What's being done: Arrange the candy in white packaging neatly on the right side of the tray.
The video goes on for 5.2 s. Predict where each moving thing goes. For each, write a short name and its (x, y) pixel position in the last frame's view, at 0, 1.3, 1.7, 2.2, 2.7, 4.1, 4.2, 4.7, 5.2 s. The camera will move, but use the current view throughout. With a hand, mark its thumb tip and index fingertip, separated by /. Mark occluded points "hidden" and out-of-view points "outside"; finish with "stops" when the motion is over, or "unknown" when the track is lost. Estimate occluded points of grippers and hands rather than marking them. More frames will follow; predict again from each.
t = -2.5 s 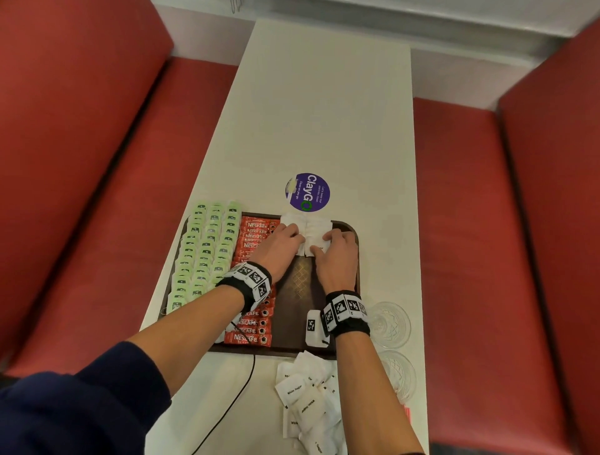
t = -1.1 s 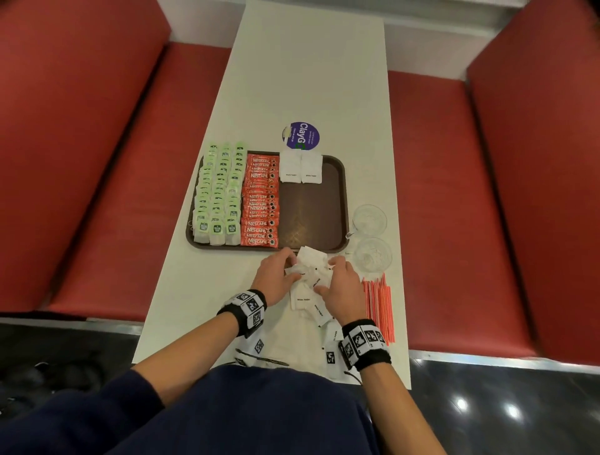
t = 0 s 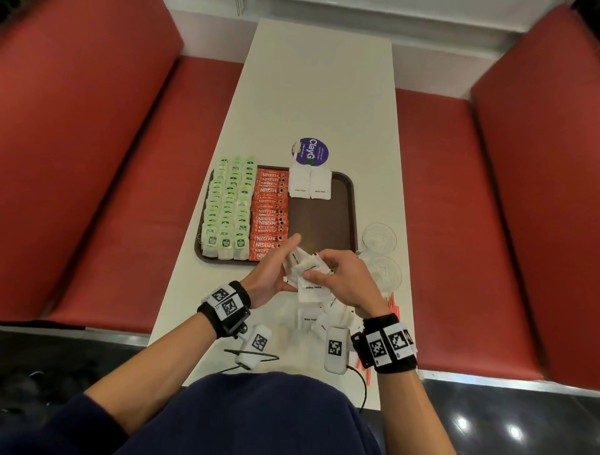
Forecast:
first bunch of white packets: (308, 273) (270, 226) (252, 215) (248, 215) (254, 212) (269, 215) (269, 214) stops
white candy packet: hidden (289, 244) (310, 199) (298, 195) (298, 195) (295, 187) stops
left hand: (302, 239)/(310, 257) (270, 223)/(263, 211) (253, 211)/(249, 202) (249, 210)/(245, 200) (254, 204)/(250, 197) (276, 217)/(269, 201) (276, 217)/(269, 202) (273, 214)/(268, 201) (272, 214)/(270, 196)
right hand: (303, 273)/(308, 269) (284, 244)/(294, 248) (311, 197)/(314, 194) (300, 189)/(302, 184) (296, 197)/(297, 187) (333, 188)/(331, 188) (332, 190)/(329, 191) (325, 190)/(326, 183) (306, 187)/(316, 184)

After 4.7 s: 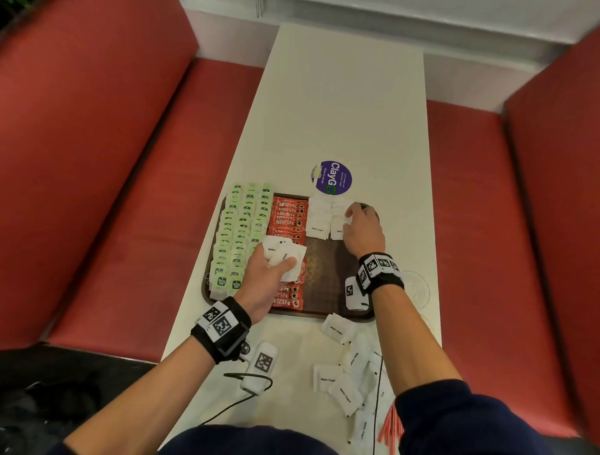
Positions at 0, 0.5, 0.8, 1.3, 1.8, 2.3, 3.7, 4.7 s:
first bunch of white packets: (285, 256) (286, 252) (281, 250) (280, 248) (285, 251) (275, 247) (277, 249) (286, 251)
white candy packet: hidden hidden (301, 244) (330, 239) (316, 241) (311, 236) (316, 236) (316, 236)
white candy packet: hidden hidden hidden hidden hidden hidden (297, 251) (315, 257)
left hand: (292, 262)/(286, 244) (291, 262)/(288, 240) (301, 253)/(291, 235) (303, 237)/(297, 248) (305, 240)/(302, 242) (290, 234)/(289, 240) (294, 257)/(284, 237) (304, 254)/(301, 241)
right hand: (348, 227)/(349, 218) (328, 225)/(340, 222) (304, 237)/(309, 240) (326, 241)/(325, 238) (328, 250)/(327, 242) (323, 244)/(326, 239) (293, 250)/(303, 250) (319, 264)/(329, 251)

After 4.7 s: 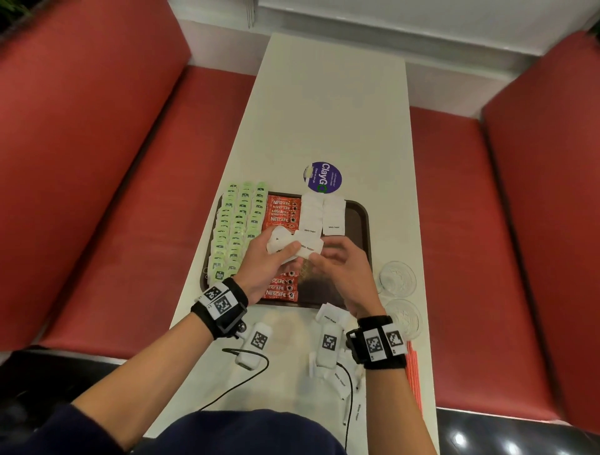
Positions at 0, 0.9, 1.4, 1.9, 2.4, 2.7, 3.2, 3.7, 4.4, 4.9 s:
first bunch of white packets: (282, 242) (279, 245) (279, 246) (285, 246) (284, 252) (285, 252) (282, 257) (281, 250) (277, 243) (280, 245)
white candy packet: (309, 246) (334, 232) (333, 231) (333, 227) (333, 227) (333, 227) hidden hidden hidden hidden
white candy packet: hidden hidden hidden (297, 243) (316, 248) (309, 248) (323, 236) (311, 237) stops
white candy packet: hidden hidden hidden hidden hidden hidden hidden (285, 248) (295, 238) (339, 235)
left hand: (299, 244)/(295, 233) (287, 251)/(285, 236) (288, 251)/(285, 237) (299, 249)/(290, 236) (298, 244)/(297, 239) (299, 245)/(299, 240) (286, 259)/(289, 248) (284, 258)/(279, 244) (293, 248)/(282, 233) (291, 251)/(285, 234)
right hand: (313, 253)/(322, 242) (343, 234)/(348, 231) (331, 235)/(345, 230) (311, 230)/(308, 241) (325, 242)/(326, 245) (312, 245)/(316, 239) (330, 240)/(338, 237) (320, 238)/(326, 238) (299, 238)/(300, 246) (342, 237)/(352, 235)

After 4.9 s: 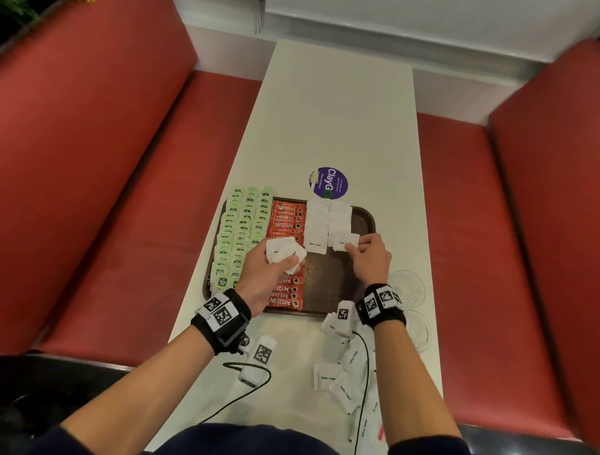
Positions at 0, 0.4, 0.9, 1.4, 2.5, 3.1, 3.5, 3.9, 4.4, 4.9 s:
white candy packet: hidden hidden (302, 254) (312, 261) (317, 251) stops
white candy packet: hidden hidden hidden hidden (288, 248) (346, 246) (340, 253) stops
left hand: (296, 259)/(290, 241) (293, 259)/(291, 242) (298, 258)/(293, 240) (302, 258)/(300, 246) (281, 254)/(280, 244) (253, 241)/(254, 236) (210, 262)/(210, 249) (210, 260)/(208, 244) (341, 330)/(353, 319) (310, 342)/(322, 332)
right hand: (348, 244)/(358, 243) (341, 248)/(353, 249) (312, 246)/(311, 252) (327, 250)/(317, 256) (322, 244)/(332, 248) (354, 251)/(358, 250) (348, 257)/(353, 256) (346, 252)/(359, 249) (354, 364)/(372, 355) (322, 395)/(344, 366)

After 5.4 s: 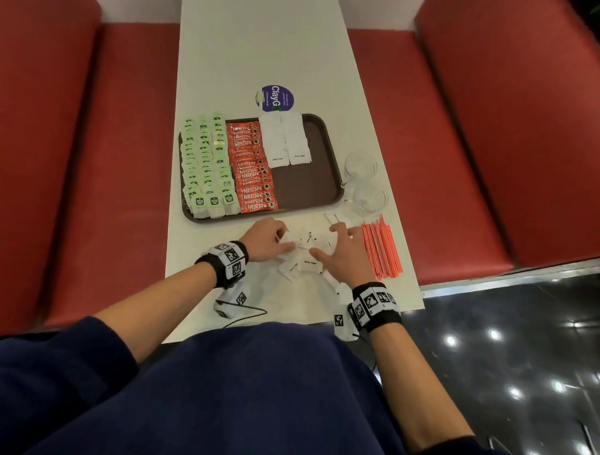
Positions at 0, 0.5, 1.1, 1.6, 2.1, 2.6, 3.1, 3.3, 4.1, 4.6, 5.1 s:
second bunch of white packets: (308, 249) (313, 249) (308, 222) (283, 216) (259, 201) (262, 175) (251, 167) (239, 174) (238, 178) (245, 180) (247, 184)
white candy packet: hidden hidden hidden hidden (304, 179) (290, 161) (284, 152) (285, 153) (279, 159) stops
white candy packet: hidden hidden hidden hidden (287, 200) (287, 200) (287, 200) (287, 200) (287, 200) (286, 201) (302, 171)
left hand: (295, 243)/(283, 239) (298, 252)/(300, 241) (306, 213)/(303, 208) (290, 202)/(286, 206) (268, 197)/(272, 198) (271, 172)/(277, 173) (256, 159)/(264, 171) (245, 167)/(252, 180) (244, 174)/(250, 179) (250, 177)/(259, 187) (252, 180)/(260, 189)
right hand: (313, 254)/(331, 231) (318, 263)/(321, 237) (296, 235)/(306, 221) (295, 216)/(299, 214) (311, 182)/(311, 182) (296, 167)/(289, 156) (291, 160)/(297, 154) (290, 157)/(297, 151) (282, 163)/(289, 152) (280, 191)/(307, 182) (301, 172)/(303, 166)

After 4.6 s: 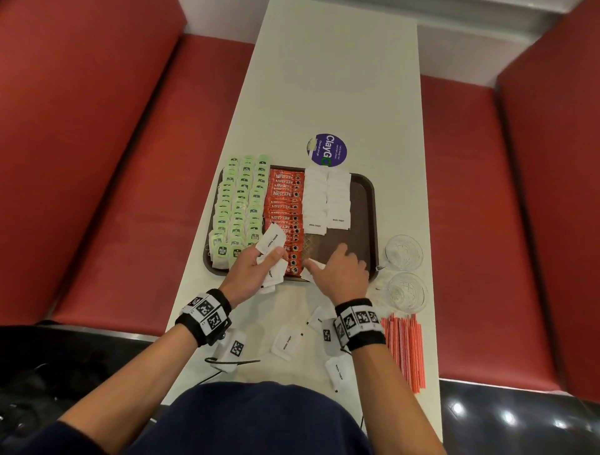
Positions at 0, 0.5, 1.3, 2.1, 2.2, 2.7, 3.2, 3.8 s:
white candy packet: (312, 271) (337, 244) (338, 224) (339, 223) (339, 223) (339, 223) (339, 223) hidden
white candy packet: hidden hidden hidden (300, 253) (304, 251) (306, 242) (322, 231) (314, 231)
left hand: (279, 247)/(286, 258) (280, 251)/(287, 260) (284, 250)/(290, 258) (284, 248)/(290, 253) (279, 242)/(287, 248) (293, 244)/(292, 248) (268, 232)/(275, 239) (268, 229)/(276, 239)
right hand: (308, 260)/(340, 253) (336, 244)/(340, 238) (337, 220)/(341, 212) (321, 242)/(310, 247) (322, 242)/(315, 253) (317, 248)/(322, 242) (329, 233)/(338, 233) (321, 231)/(327, 231)

